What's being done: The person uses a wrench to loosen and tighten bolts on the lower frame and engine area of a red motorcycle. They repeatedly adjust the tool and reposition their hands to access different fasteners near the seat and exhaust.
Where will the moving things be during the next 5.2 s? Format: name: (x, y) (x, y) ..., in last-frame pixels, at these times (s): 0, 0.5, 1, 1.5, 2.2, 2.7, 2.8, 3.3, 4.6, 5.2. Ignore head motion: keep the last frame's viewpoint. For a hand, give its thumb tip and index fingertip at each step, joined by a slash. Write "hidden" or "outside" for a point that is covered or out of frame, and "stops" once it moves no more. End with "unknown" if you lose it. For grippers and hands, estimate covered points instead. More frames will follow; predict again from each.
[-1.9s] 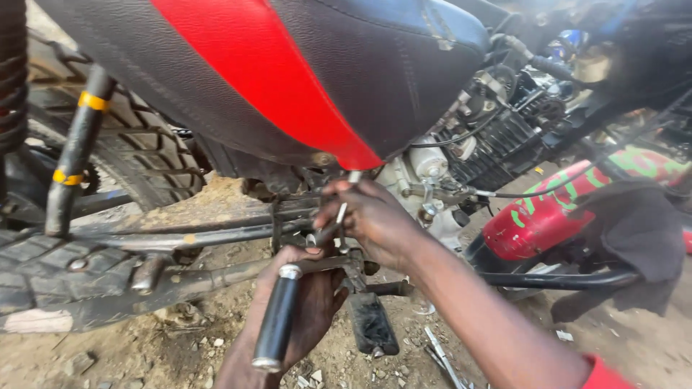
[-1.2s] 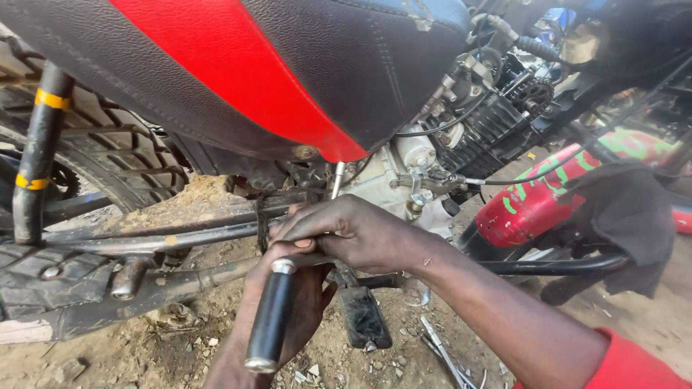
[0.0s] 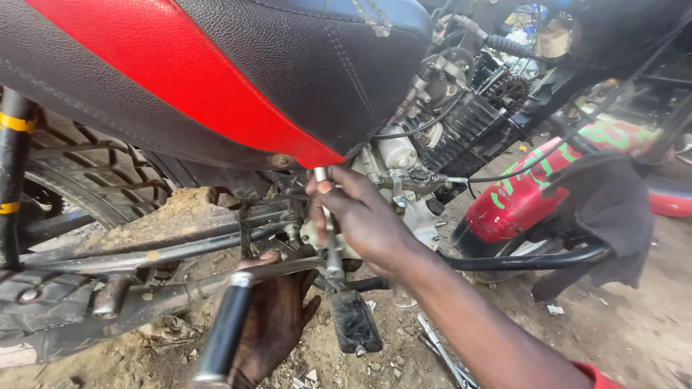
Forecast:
kick-start lever with black rubber grip: (241, 283) (391, 279) (422, 191) (420, 192) (431, 203) (444, 210) (441, 213) (411, 253) (372, 224) (388, 212)
metal T-handle socket wrench: (328, 218) (441, 292) (503, 251) (444, 271) (436, 281) (429, 282) (425, 287) (395, 325) (349, 276) (352, 266)
left hand: (266, 260)/(291, 253) (328, 254)/(338, 238) (338, 253)/(330, 245) (333, 248)/(324, 244) (339, 260)/(335, 246) (315, 244)/(310, 248) (312, 250)/(307, 252) (310, 249)/(315, 254) (307, 261)/(314, 260) (305, 265)/(316, 259)
right hand: (316, 186)/(303, 197) (372, 321)/(375, 305) (448, 202)/(445, 188) (428, 200)/(397, 190) (413, 212)/(394, 209) (423, 206)/(404, 226) (421, 211)/(399, 230) (391, 233)/(367, 252) (337, 187)/(356, 242) (347, 182)/(367, 234)

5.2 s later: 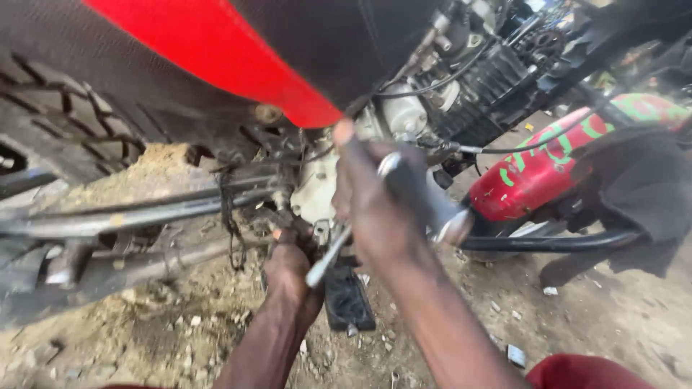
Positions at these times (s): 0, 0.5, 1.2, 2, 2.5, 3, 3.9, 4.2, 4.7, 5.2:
kick-start lever with black rubber grip: (393, 169) (400, 214) (402, 156) (341, 229) (341, 229) (341, 229) (341, 229) (341, 229) (322, 232) (312, 238)
metal T-handle socket wrench: (346, 233) (348, 248) (352, 227) (483, 258) hidden hidden hidden hidden hidden hidden
screwdriver: hidden hidden hidden hidden hidden hidden (396, 148) (405, 153) (414, 164) (413, 172)
left hand: (293, 230)/(306, 224) (291, 236)/(304, 222) (266, 211)/(286, 222) (298, 211)/(309, 216) (304, 190)/(309, 209) (298, 191)/(301, 196) (248, 219)/(269, 214) (244, 202)/(279, 207) (286, 228)/(295, 219) (324, 233)/(326, 231)
right hand: (343, 127)/(366, 195) (347, 149)/(357, 221) (344, 117)/(371, 191) (471, 224)/(454, 242) (398, 325)/(397, 321) (415, 337)/(416, 339) (434, 9)/(402, 102) (445, 48)/(406, 130) (494, 54)/(447, 137) (485, 72)/(444, 152)

